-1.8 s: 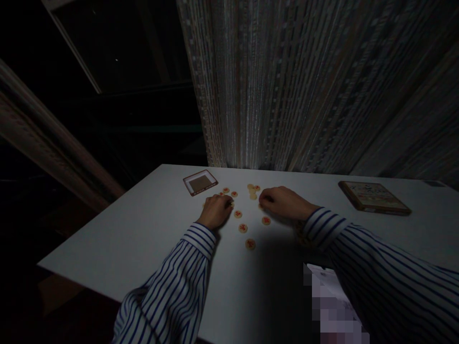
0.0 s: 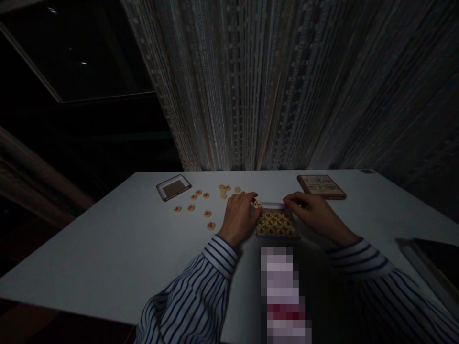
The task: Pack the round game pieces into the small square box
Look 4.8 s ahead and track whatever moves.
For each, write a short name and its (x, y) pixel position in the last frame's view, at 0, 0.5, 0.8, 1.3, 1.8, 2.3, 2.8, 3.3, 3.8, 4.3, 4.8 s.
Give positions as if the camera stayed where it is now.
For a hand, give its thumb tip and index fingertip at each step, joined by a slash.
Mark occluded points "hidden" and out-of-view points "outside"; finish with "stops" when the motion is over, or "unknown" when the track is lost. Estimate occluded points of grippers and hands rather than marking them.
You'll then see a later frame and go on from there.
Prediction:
round wooden piece with black character: (256, 204) (268, 209) (271, 212) (272, 212) (273, 212) (272, 211) (271, 211) (268, 208) (270, 203) (268, 206) (269, 207)
left hand: (259, 209)/(258, 195) (269, 215)/(266, 202) (274, 217)/(271, 206) (274, 219)/(271, 208) (269, 212)/(272, 210) (269, 212)/(272, 209) (266, 208)/(270, 207) (264, 208)/(266, 207) (255, 207)/(257, 205) stops
right hand: (285, 201)/(282, 204) (281, 211)/(279, 211) (276, 212)/(275, 213) (277, 214)/(276, 212) (277, 214)/(274, 212) (277, 214)/(272, 211) (272, 215)/(268, 207) (270, 212)/(268, 205) (272, 206)/(269, 201) (271, 209)/(269, 205) (270, 208)/(270, 207)

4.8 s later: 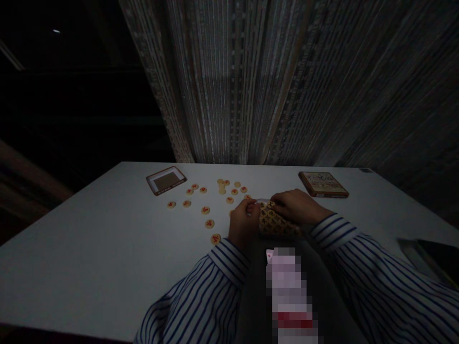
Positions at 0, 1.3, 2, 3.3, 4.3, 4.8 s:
left hand: (258, 205)/(258, 202) (257, 204)/(257, 202) (257, 204)/(258, 203) (256, 204)/(257, 202) (235, 195)/(234, 191) (224, 188)/(221, 185)
right hand: (273, 206)/(272, 204) (274, 207)/(272, 207) (274, 206)/(271, 207) (277, 206)/(268, 206) (270, 188)/(265, 188) (253, 185)/(248, 184)

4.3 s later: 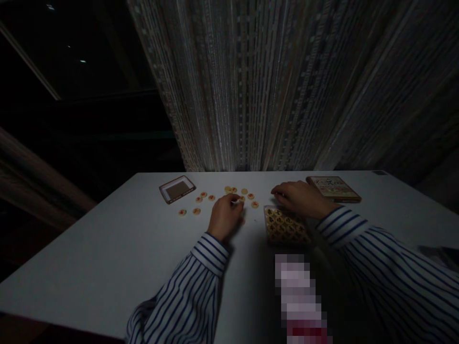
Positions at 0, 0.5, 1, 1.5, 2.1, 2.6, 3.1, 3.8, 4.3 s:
round wooden piece with red character: (228, 188) (227, 188) (226, 188) (225, 188) (221, 184) (220, 182) (222, 188) (220, 206) (220, 207)
left hand: (242, 203)/(241, 198) (231, 196)/(228, 192) (232, 199)/(229, 197) (226, 192)/(223, 193) (223, 181)/(221, 184) (221, 178)/(221, 182) (209, 176)/(209, 179) (202, 178)/(202, 180) (202, 179)/(202, 179)
right hand: (277, 195)/(272, 194) (259, 192)/(255, 191) (257, 192)/(253, 191) (253, 191)/(249, 191) (235, 188)/(234, 183) (220, 186)/(220, 181) (222, 192)/(220, 187) (218, 207)/(220, 206) (224, 188)/(227, 187)

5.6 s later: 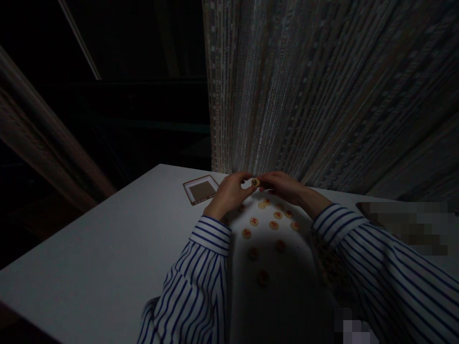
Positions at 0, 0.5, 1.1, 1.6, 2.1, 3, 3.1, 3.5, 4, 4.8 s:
round wooden piece with black character: (255, 183) (255, 183) (253, 203) stops
round wooden piece with red character: (263, 204) (263, 204) (263, 204) (263, 204) (262, 205) (269, 189) (269, 188) (272, 188) (274, 190) (259, 193)
left hand: (256, 186)/(253, 179) (259, 187)/(256, 182) (255, 204)/(253, 201) (254, 207)/(253, 200) (254, 207)/(253, 201) (261, 195)/(259, 181) (262, 194)/(260, 180) (274, 192)/(272, 183) (275, 194)/(273, 189) (260, 194)/(257, 194)
right hand: (257, 179)/(253, 184) (257, 178)/(254, 184) (268, 191)/(265, 193) (268, 205)/(263, 204) (265, 207)/(260, 204) (269, 188)/(268, 189) (271, 186)/(269, 188) (273, 185)/(270, 187) (276, 185)/(273, 187) (290, 184)/(288, 188)

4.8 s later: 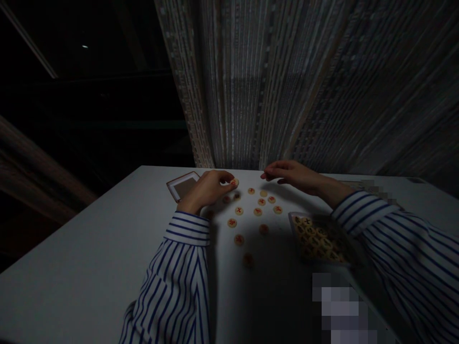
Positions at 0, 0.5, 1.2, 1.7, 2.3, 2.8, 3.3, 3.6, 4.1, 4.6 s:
round wooden piece with red character: (235, 183) (221, 181) (199, 190) (203, 223) (218, 233) (218, 232) hidden hidden hidden hidden
round wooden piece with black character: (263, 193) (263, 193) (263, 193) (263, 193) (263, 193) (263, 193) (263, 193) (263, 192) (263, 184) (260, 181)
left hand: (237, 183)/(236, 184) (225, 183)/(222, 185) (204, 192)/(202, 193) (205, 223)/(207, 225) (221, 233)/(219, 239) (224, 207)/(226, 200) (239, 181)/(242, 177) (237, 182)/(240, 178) (242, 185)/(244, 177) (254, 188)/(253, 175)
right hand: (266, 170)/(265, 175) (264, 177)/(262, 181) (271, 181)/(270, 183) (275, 187)/(271, 189) (273, 191)/(270, 192) (270, 193)/(264, 190) (266, 195)/(260, 196) (264, 194)/(260, 195) (263, 185)/(260, 187) (262, 179)/(255, 180)

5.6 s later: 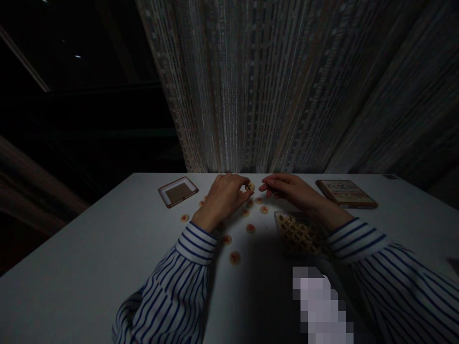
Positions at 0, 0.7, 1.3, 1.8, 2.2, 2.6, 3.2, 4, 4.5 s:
round wooden piece with black character: (250, 187) (275, 196) (303, 193) (301, 195) (305, 197) (304, 198) (307, 195) (304, 191) (304, 195)
left hand: (253, 192)/(250, 186) (275, 203)/(273, 194) (303, 200)/(299, 190) (303, 202)/(299, 193) (302, 191)/(303, 193) (303, 194)/(297, 190) (304, 190)/(300, 190) (301, 191)/(299, 191) (301, 195)/(297, 194)
right hand: (266, 182)/(261, 184) (300, 188)/(294, 188) (311, 192)/(307, 193) (305, 196)/(301, 195) (308, 195)/(299, 195) (308, 194)/(301, 195) (310, 192)/(301, 192) (308, 197)/(297, 188) (305, 200)/(296, 191)

